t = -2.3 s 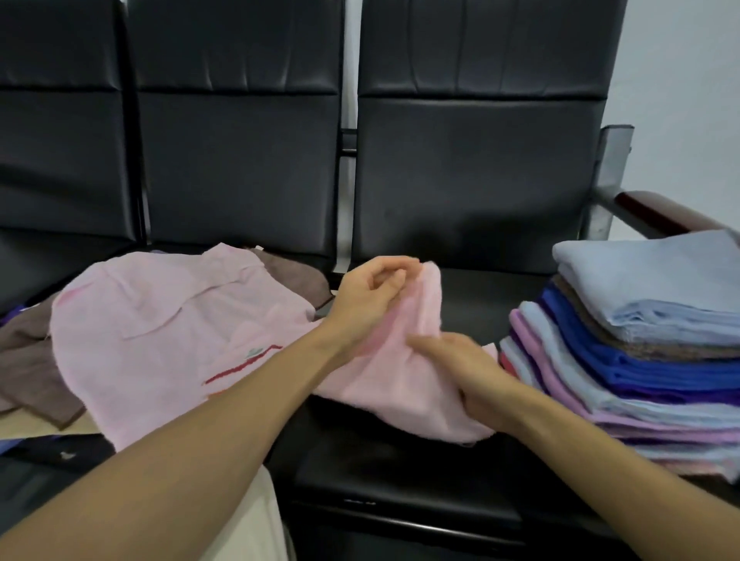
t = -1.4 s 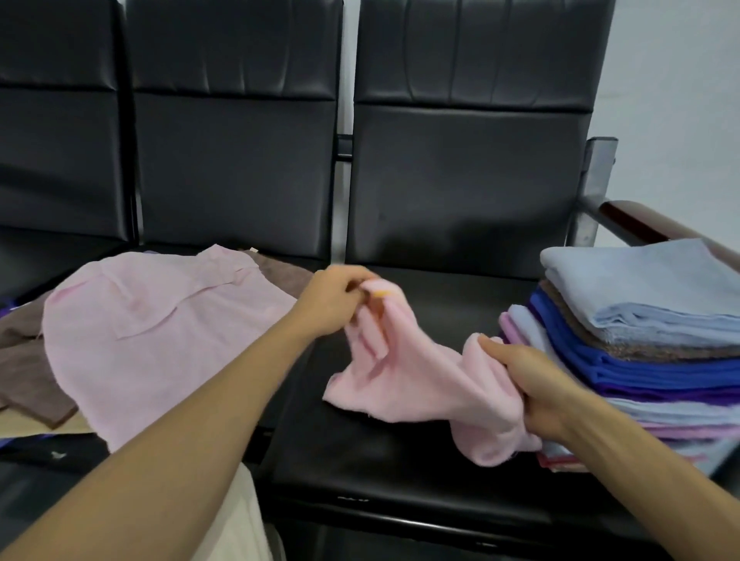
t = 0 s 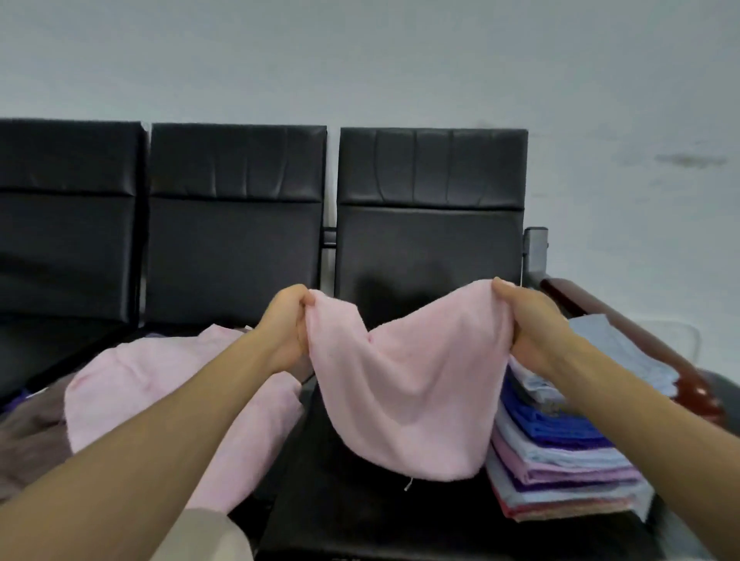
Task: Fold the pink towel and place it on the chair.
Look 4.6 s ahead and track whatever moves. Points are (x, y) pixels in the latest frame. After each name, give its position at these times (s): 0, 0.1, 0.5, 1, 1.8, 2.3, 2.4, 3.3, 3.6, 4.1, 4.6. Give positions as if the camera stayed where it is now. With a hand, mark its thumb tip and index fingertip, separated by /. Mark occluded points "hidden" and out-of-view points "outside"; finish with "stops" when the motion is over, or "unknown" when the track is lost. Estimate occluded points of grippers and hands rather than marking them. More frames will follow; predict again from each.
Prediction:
pink towel with orange and red stripes: (410, 387) (410, 369) (397, 324) (391, 340) (394, 328) (404, 338) (401, 345) (379, 451) (381, 472) (377, 475) (368, 476)
left hand: (315, 308)/(318, 312) (301, 265)/(317, 268) (232, 154)/(248, 157) (211, 143)/(217, 139) (248, 172)/(245, 169) (234, 187)/(241, 200) (224, 194)/(227, 214) (283, 367)/(293, 371) (272, 408)/(280, 416) (263, 466)/(268, 476) (304, 429)/(323, 421)
right hand: (492, 282)/(477, 289) (509, 238)/(499, 247) (561, 142)/(554, 152) (544, 134)/(546, 154) (529, 169)/(534, 173) (537, 207)/(554, 197) (543, 216)/(563, 202) (460, 374)/(459, 377) (465, 437)/(462, 438) (473, 520)/(470, 515) (398, 508)/(391, 463)

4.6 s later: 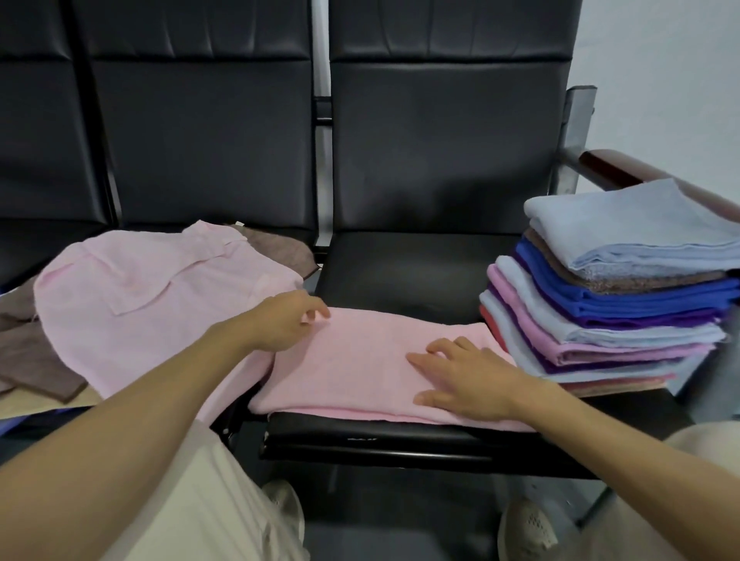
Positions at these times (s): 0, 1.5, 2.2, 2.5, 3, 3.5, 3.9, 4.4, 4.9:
pink towel with orange and red stripes: (382, 365) (352, 373) (378, 371) (383, 367) (406, 373) (406, 362) (404, 360) (406, 340) (494, 212)
left hand: (309, 321)/(330, 315) (295, 266)/(298, 278) (355, 345)/(345, 336) (370, 293)/(361, 307) (446, 321)/(432, 311) (363, 327)/(339, 313) (362, 322)/(356, 320) (378, 317)/(366, 281) (445, 191)/(451, 144)
right hand: (415, 394)/(406, 353) (430, 340)/(438, 352) (457, 312)/(446, 286) (439, 358)/(462, 338) (456, 348)/(459, 364) (443, 337)/(445, 357) (440, 330)/(436, 347) (443, 315)/(433, 287) (546, 190)/(532, 145)

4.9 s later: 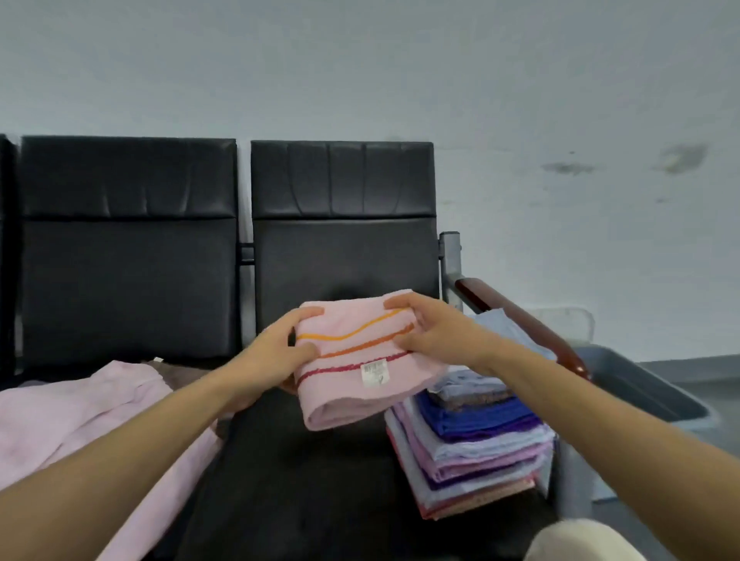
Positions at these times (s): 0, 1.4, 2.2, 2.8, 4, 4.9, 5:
pink towel with orange and red stripes: (361, 356) (444, 356) hidden hidden hidden (466, 343) (466, 343)
plain pink towel: (92, 422) (92, 422) (92, 422) outside outside (121, 309) (184, 310)
left hand: (321, 343)/(324, 306) (357, 341)/(370, 337) outside/(14, 448) outside (38, 468)/(38, 477) (50, 173)/(66, 186) (85, 166)/(95, 180)
right hand: (393, 339)/(382, 305) (429, 326)/(428, 321) (115, 443)/(140, 431) (115, 460)/(125, 451) (129, 442)/(132, 457) (260, 174)/(252, 163) (292, 171)/(290, 158)

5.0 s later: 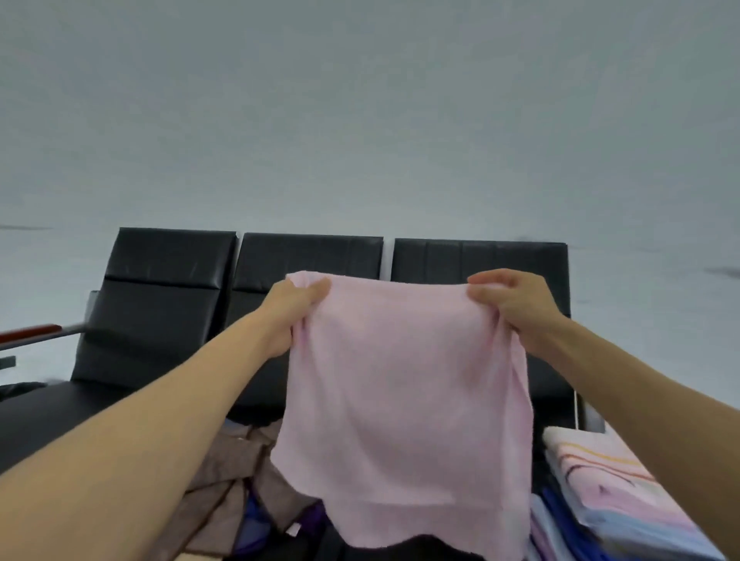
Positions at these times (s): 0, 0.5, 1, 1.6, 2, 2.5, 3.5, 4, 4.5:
plain pink towel: (407, 405) (465, 418) (445, 423) (453, 434) (452, 441) (460, 436) (455, 462) (450, 489) (435, 551)
left hand: (328, 281)/(325, 286) (365, 269)/(364, 285) (336, 294)/(328, 299) (342, 303)/(341, 309) (335, 306)/(334, 294) (340, 299)/(341, 302) (328, 345)/(330, 339) (323, 347)/(327, 343) (342, 449)/(348, 440)
right hand: (468, 291)/(468, 281) (571, 288)/(561, 271) (578, 298)/(562, 268) (551, 277)/(552, 271) (571, 313)/(567, 298) (586, 306)/(575, 300) (583, 345)/(580, 348) (577, 357)/(577, 354) (532, 455)/(524, 460)

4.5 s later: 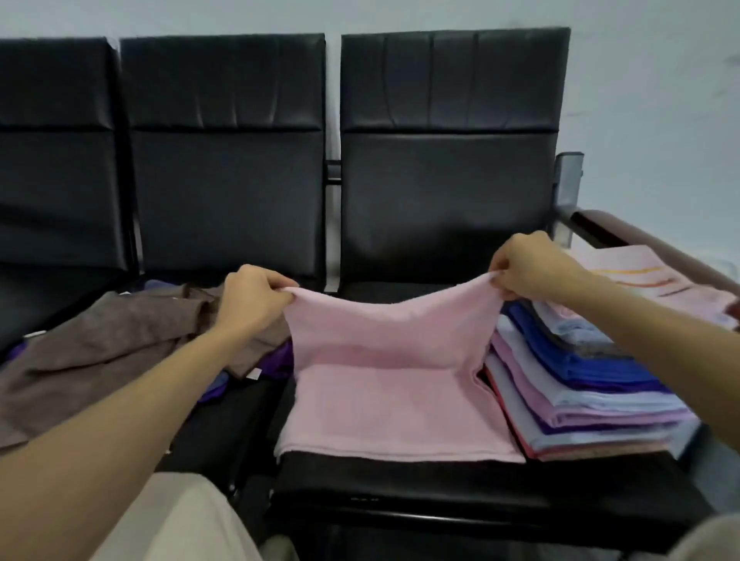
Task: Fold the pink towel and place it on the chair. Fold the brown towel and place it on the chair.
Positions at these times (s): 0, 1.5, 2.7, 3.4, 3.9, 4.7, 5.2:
plain pink towel: (395, 376) (380, 411) (351, 423) (404, 424) (417, 420) (401, 321) (409, 301)
left hand: (287, 293)/(295, 283) (302, 383)/(316, 373) (314, 354)/(319, 309) (438, 400)/(438, 360) (381, 383)/(392, 355) (376, 339)/(379, 318) (336, 319)/(342, 304)
right hand: (504, 275)/(494, 282) (423, 451)/(410, 405) (382, 420)/(368, 392) (464, 415)/(460, 411) (456, 404)/(475, 422) (405, 347)/(405, 329) (367, 311)/(367, 297)

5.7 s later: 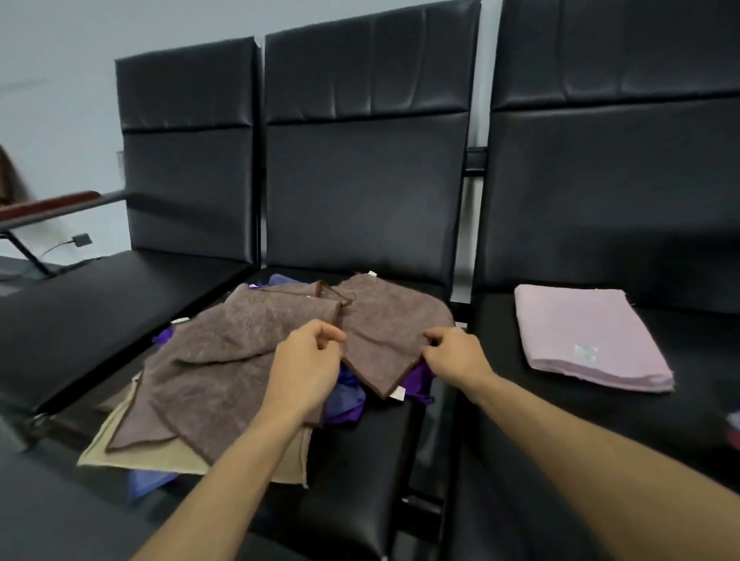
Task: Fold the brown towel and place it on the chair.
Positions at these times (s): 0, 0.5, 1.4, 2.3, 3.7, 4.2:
brown towel: (387, 326) (377, 294) (659, 442) (636, 449) (602, 482) (581, 466)
left hand: (327, 347)/(348, 341) (341, 329)/(357, 324) (645, 400)/(680, 321) (525, 283)/(518, 305) (501, 438)/(503, 402) (488, 410)/(480, 377)
right hand: (429, 347)/(418, 339) (413, 248)/(401, 238) (689, 336)/(691, 323) outside (675, 452)/(682, 452) (672, 445)/(687, 419)

